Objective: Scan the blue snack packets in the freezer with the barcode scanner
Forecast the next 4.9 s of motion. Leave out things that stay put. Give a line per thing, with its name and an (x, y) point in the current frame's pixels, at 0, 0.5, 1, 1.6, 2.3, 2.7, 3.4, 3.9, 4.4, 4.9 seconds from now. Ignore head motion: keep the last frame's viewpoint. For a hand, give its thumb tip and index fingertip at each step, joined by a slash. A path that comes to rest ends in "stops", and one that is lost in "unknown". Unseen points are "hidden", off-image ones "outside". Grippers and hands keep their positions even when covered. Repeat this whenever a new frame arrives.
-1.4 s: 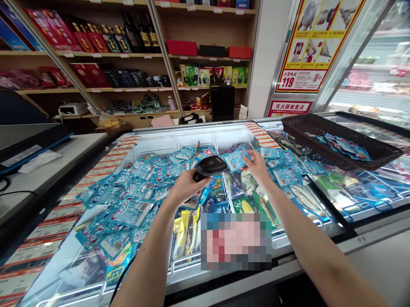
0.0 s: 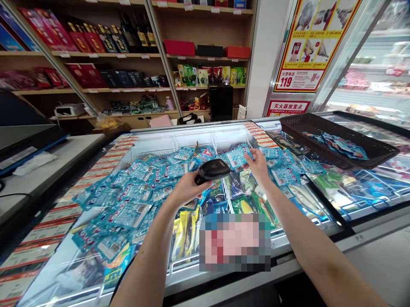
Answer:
black barcode scanner: (212, 170) (212, 170) (209, 167) (198, 161) (200, 164) (202, 165) (210, 169) stops
blue snack packet: (239, 156) (239, 156) (244, 153) (271, 152) stops
blue snack packet: (224, 160) (224, 160) (224, 160) (224, 160) (224, 160) (231, 161) (241, 154) (237, 156) (238, 155) (243, 153)
left hand: (214, 183)/(209, 187) (214, 184)/(209, 187) (211, 181)/(206, 185) (202, 175)/(198, 180) (203, 178)/(199, 181) (204, 179)/(200, 182) (211, 183)/(206, 185) stops
right hand: (246, 154)/(247, 151) (246, 154)/(248, 151) (252, 150)/(254, 147) (281, 150)/(286, 139) (226, 165)/(228, 157) (235, 158)/(238, 161) (248, 156)/(248, 155) (244, 158)/(244, 156) (245, 157)/(245, 158) (250, 154)/(252, 149)

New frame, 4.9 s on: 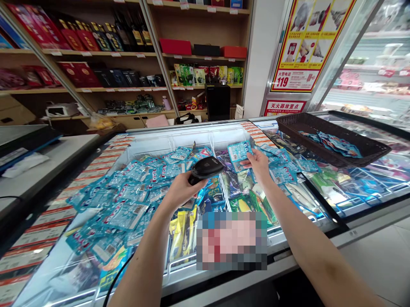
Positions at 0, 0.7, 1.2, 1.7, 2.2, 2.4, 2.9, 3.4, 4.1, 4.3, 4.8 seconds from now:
black barcode scanner: (206, 169) (193, 161) (189, 161) (181, 162) (180, 162) (182, 162) (202, 169) (206, 171) (206, 171) (201, 168) (185, 161)
blue snack packet: (240, 152) (266, 150) (266, 150) (266, 150) (266, 150) (266, 150) (266, 150) (266, 150) (266, 150) (266, 150) hidden
blue snack packet: hidden hidden (203, 170) (205, 170) (225, 165) (231, 169) (236, 156) (231, 158) (232, 156) (238, 153) (259, 157)
left hand: (208, 182)/(203, 185) (196, 176)/(192, 181) (193, 174)/(189, 179) (186, 173)/(182, 178) (184, 174)/(182, 179) (187, 174)/(183, 180) (203, 183)/(197, 188) (207, 185)/(202, 188) (207, 184)/(202, 187) (203, 181)/(198, 186) (190, 174)/(187, 180)
right hand: (247, 153)/(249, 148) (276, 152)/(278, 146) (209, 174)/(202, 164) (206, 172)/(211, 172) (221, 174)/(232, 163) (231, 165)/(237, 165) (241, 155)/(245, 157) (236, 158)/(241, 160) (238, 157)/(242, 158) (244, 153)/(247, 154) (265, 153)/(271, 146)

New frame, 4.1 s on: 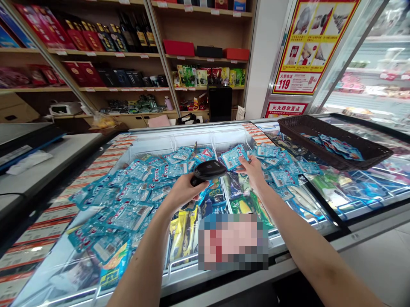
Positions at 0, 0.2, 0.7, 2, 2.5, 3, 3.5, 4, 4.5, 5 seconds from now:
black barcode scanner: (209, 171) (204, 168) (188, 161) (151, 164) (173, 168) (178, 168) (198, 165) (205, 172) (207, 172) (195, 167)
blue snack packet: (234, 157) (240, 154) (261, 158) hidden hidden hidden hidden hidden hidden hidden
blue snack packet: hidden hidden hidden (175, 171) (208, 168) (209, 162) (246, 153) (240, 156) (239, 156) (274, 150)
left hand: (209, 184)/(204, 187) (206, 181)/(200, 186) (193, 174)/(189, 179) (160, 176)/(159, 180) (178, 181)/(174, 184) (182, 181)/(178, 185) (200, 180)/(194, 186) (207, 186)/(202, 191) (208, 186)/(203, 189) (197, 182)/(193, 187)
right hand: (240, 158)/(244, 159) (246, 154)/(249, 155) (267, 154)/(273, 148) (189, 196)/(183, 176) (214, 180)/(213, 173) (209, 167)/(215, 157) (252, 155)/(253, 156) (247, 156)/(248, 158) (245, 157)/(249, 160) (281, 149)/(283, 148)

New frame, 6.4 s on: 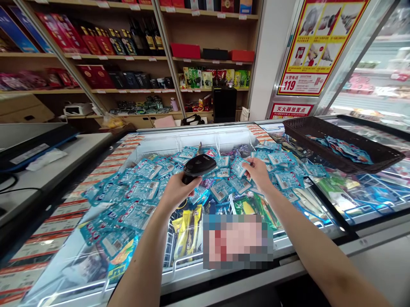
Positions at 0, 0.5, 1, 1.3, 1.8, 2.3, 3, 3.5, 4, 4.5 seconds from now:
black barcode scanner: (199, 166) (203, 169) (204, 171) (205, 172) (207, 173) (202, 170) stops
blue snack packet: (241, 167) (251, 154) (252, 154) (246, 155) (245, 156) (261, 151) (281, 155) stops
blue snack packet: (240, 183) (240, 183) (240, 183) (240, 183) (240, 183) (240, 183) (240, 183) (240, 182) (245, 175) (251, 164)
left hand: (202, 179)/(197, 186) (205, 183)/(200, 187) (206, 184)/(201, 189) (207, 186)/(202, 193) (209, 187)/(202, 195) (204, 184)/(199, 189) stops
right hand: (243, 163)/(244, 163) (252, 160)/(256, 155) (256, 155)/(259, 159) (251, 159)/(255, 158) (251, 159)/(255, 156) (264, 153)/(266, 149) (287, 156)/(293, 148) (239, 186)/(235, 169) (242, 178)/(242, 161) (255, 159)/(256, 155)

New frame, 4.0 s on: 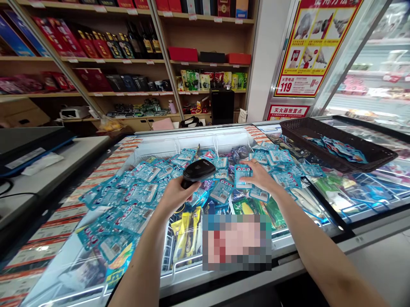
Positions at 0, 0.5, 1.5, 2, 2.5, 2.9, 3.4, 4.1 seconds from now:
black barcode scanner: (198, 171) (199, 172) (207, 178) (208, 178) (207, 177) (208, 179) (206, 178) (197, 171)
blue snack packet: (243, 177) (249, 165) (244, 162) (241, 163) (241, 164) (242, 163) (242, 163) (290, 152)
left hand: (200, 184)/(195, 190) (201, 184)/(196, 190) (208, 192)/(203, 197) (208, 192)/(204, 196) (208, 191)/(204, 196) (209, 193)/(204, 197) (208, 191)/(203, 195) (199, 185)/(196, 190)
right hand: (240, 180)/(240, 163) (253, 160)/(253, 156) (251, 159)/(255, 158) (248, 161)/(252, 159) (248, 161)/(251, 160) (249, 160)/(252, 159) (249, 160)/(252, 158) (291, 152)/(296, 150)

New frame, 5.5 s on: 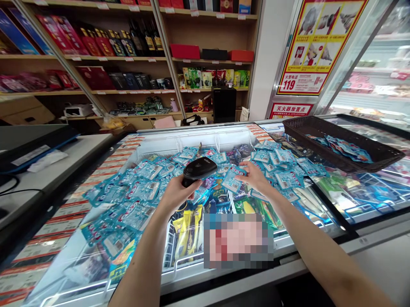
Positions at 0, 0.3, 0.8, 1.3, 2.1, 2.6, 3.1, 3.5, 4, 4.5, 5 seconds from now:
black barcode scanner: (199, 170) (205, 174) (209, 177) (209, 178) (204, 173) (198, 169) (195, 168) (186, 166) (182, 166) (202, 173) (212, 177)
blue snack packet: (234, 179) (238, 166) (240, 164) (240, 164) (265, 154) (266, 159) hidden hidden hidden hidden hidden
blue snack packet: hidden hidden hidden hidden hidden hidden (214, 158) (214, 158) (215, 157) (240, 156) (240, 159)
left hand: (202, 183)/(197, 189) (208, 188)/(202, 193) (209, 191)/(206, 194) (210, 192)/(207, 193) (206, 187)/(201, 192) (200, 183)/(196, 189) (197, 181)/(194, 187) (190, 178)/(187, 183) (187, 178)/(184, 184) (203, 187)/(199, 191) (213, 191)/(207, 196)
right hand: (236, 178)/(239, 166) (245, 166)/(245, 160) (247, 163)/(247, 158) (247, 162)/(248, 158) (274, 153)/(275, 147) (277, 157)/(277, 153) (256, 160)/(253, 153) (220, 159)/(214, 152) (217, 163)/(221, 152) (243, 158)/(246, 159) (245, 160)/(245, 161)

